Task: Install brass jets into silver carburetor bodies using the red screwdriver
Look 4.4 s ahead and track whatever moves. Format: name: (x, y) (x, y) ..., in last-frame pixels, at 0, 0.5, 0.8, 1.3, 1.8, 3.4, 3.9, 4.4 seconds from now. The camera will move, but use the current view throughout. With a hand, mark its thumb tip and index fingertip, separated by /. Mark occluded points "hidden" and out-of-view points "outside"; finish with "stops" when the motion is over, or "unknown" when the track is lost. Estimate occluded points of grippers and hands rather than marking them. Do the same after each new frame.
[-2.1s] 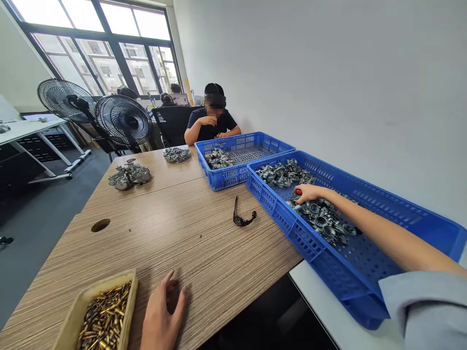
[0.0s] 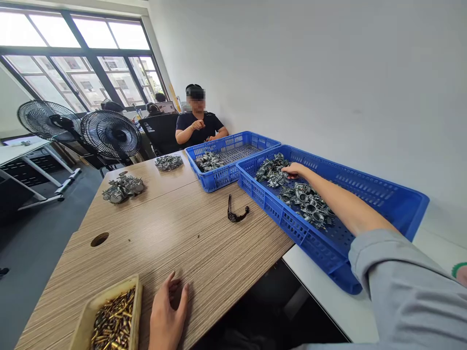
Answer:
red-handled screwdriver: (289, 173) (258, 175) (259, 175) (259, 176) hidden hidden hidden (214, 219)
left hand: (187, 285)/(176, 272) (187, 285)/(174, 273) (187, 284)/(174, 274) (187, 284)/(174, 273) (187, 285)/(174, 274) (189, 293)/(181, 275) (193, 295)/(184, 278) (196, 302)/(193, 286)
right hand: (278, 171)/(285, 175) (255, 179)/(258, 176) unknown

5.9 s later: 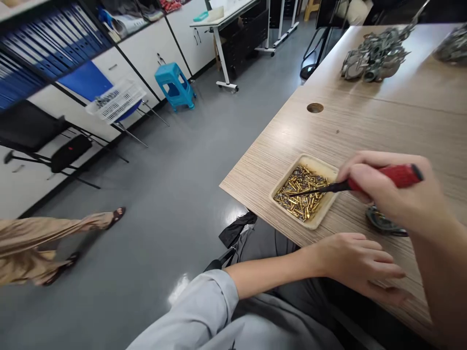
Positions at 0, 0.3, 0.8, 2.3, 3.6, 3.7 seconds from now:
red-handled screwdriver: (361, 182) (338, 189) (339, 184) (347, 192) (358, 183) (356, 191)
left hand: (414, 299)/(386, 277) (407, 294)/(374, 274) (400, 291)/(368, 270) (397, 286)/(373, 269) (400, 284)/(374, 269) (402, 285)/(374, 269)
right hand: (334, 171)/(334, 187) (313, 196)/(313, 199) (324, 189)/(324, 192) (331, 199)/(329, 203) (338, 188)/(337, 193) (336, 196)/(337, 203)

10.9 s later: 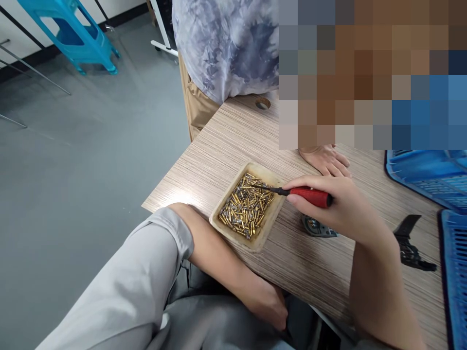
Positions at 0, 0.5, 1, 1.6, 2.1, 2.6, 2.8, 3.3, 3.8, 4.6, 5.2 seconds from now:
red-handled screwdriver: (299, 194) (306, 190) (324, 190) (319, 195) (312, 205) (322, 190) (317, 205) (311, 202) (357, 191) (439, 284) (414, 281)
right hand: (289, 197)/(280, 192) (298, 190)/(292, 188) (312, 190)/(308, 191) (310, 194)/(307, 197) (302, 206)/(296, 207) (312, 190)/(307, 194) (303, 206)/(298, 208) (301, 202)/(294, 204) (342, 187)/(337, 194) (460, 286)/(424, 273) (441, 289)/(394, 268)

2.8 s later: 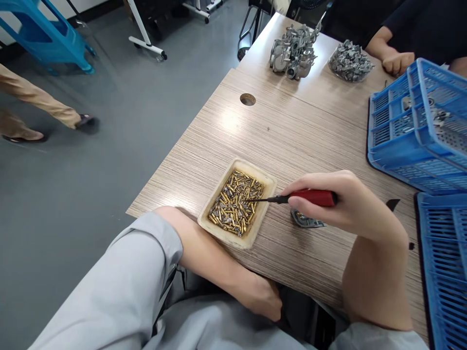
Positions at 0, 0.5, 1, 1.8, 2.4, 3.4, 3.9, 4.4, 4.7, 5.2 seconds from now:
red-handled screwdriver: (301, 198) (295, 196) (336, 182) (415, 262) (395, 262) (410, 268) (404, 264) (435, 285) (434, 284) (419, 277)
silver carburetor body: (306, 217) (306, 217) (306, 217) (306, 217) (306, 217) (318, 221) (307, 214) (344, 231) (342, 231) (334, 230)
left hand: (268, 304)/(256, 312) (267, 306)/(255, 307) (291, 321)/(275, 306) (249, 184)/(248, 184) (298, 194)/(291, 194) (336, 216)/(326, 216) (326, 212)/(322, 209) (379, 206)/(355, 208) (352, 221)/(335, 223) (327, 235)/(320, 229)
right hand: (287, 200)/(283, 202) (285, 197)/(280, 199) (322, 178)/(319, 186) (432, 262)/(402, 253) (417, 267)/(377, 251) (444, 257)/(412, 258) (391, 243)/(403, 257) (452, 273)/(426, 255) (449, 272)/(423, 252) (421, 258)/(407, 247)

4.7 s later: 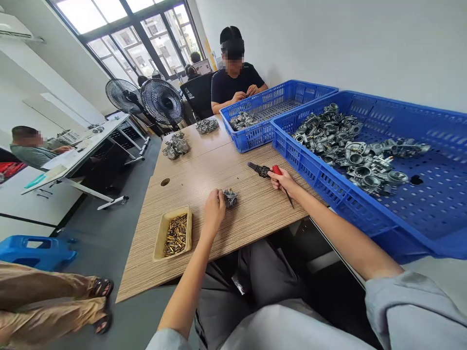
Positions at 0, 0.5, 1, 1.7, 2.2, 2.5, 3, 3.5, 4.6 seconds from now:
left hand: (222, 192)/(224, 198) (223, 207)/(225, 207) (228, 205)/(228, 205) stops
right hand: (265, 173)/(271, 171) (260, 177)/(268, 175) (260, 179)/(266, 176) (260, 182)/(264, 180) stops

